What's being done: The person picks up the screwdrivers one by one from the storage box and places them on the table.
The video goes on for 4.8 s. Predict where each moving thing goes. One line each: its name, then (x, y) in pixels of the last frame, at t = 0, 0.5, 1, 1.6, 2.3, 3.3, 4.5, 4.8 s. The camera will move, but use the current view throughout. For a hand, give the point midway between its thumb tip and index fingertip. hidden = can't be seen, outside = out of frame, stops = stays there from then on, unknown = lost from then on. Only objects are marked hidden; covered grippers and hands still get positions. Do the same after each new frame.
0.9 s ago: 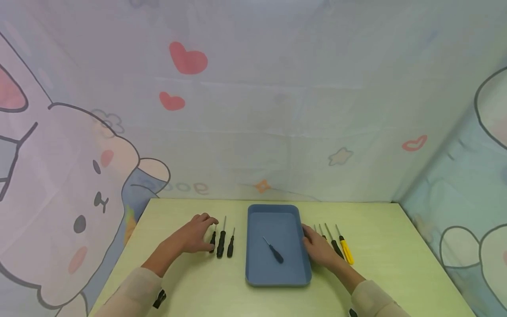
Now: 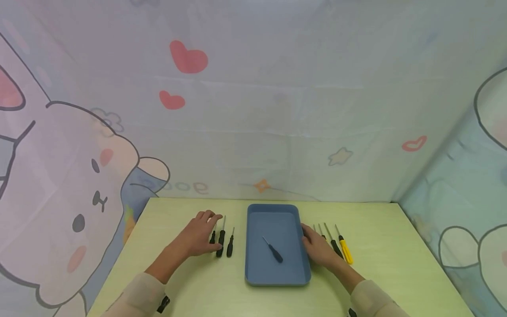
left hand: (222, 226) (227, 227) (236, 228) (246, 231) (251, 233) (263, 235) (273, 243) (272, 245)

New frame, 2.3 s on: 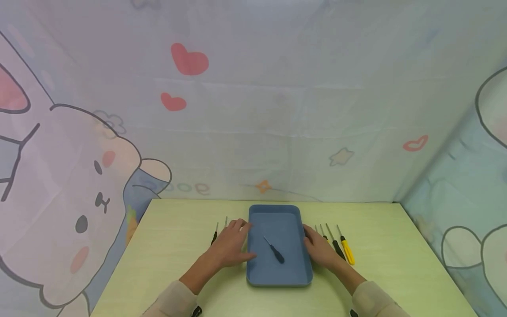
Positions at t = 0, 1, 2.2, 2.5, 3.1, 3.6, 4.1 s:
left hand: (253, 234) (265, 236) (274, 243) (274, 245) (275, 247) stops

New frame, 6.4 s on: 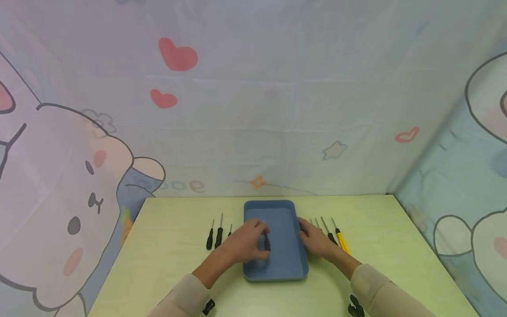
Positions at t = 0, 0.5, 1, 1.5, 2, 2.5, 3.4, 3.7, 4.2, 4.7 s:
small black screwdriver: (266, 240) (258, 237) (252, 235) (245, 231) (239, 228) (233, 227) (223, 224) (219, 223) (212, 224) (207, 226)
left hand: (266, 238) (258, 235) (252, 232) (247, 228) (240, 225) (235, 224) (226, 221) (222, 220) (215, 221) (210, 224)

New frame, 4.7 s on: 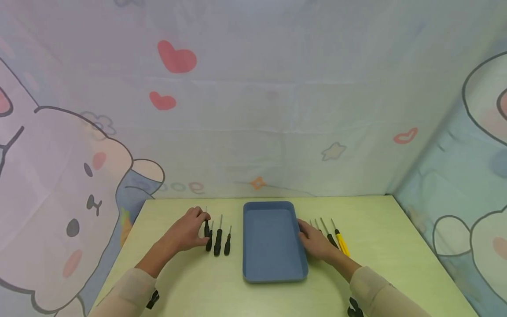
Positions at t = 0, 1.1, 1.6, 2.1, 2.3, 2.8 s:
small black screwdriver: (207, 227) (200, 236) (199, 238) stops
left hand: (210, 225) (204, 234) stops

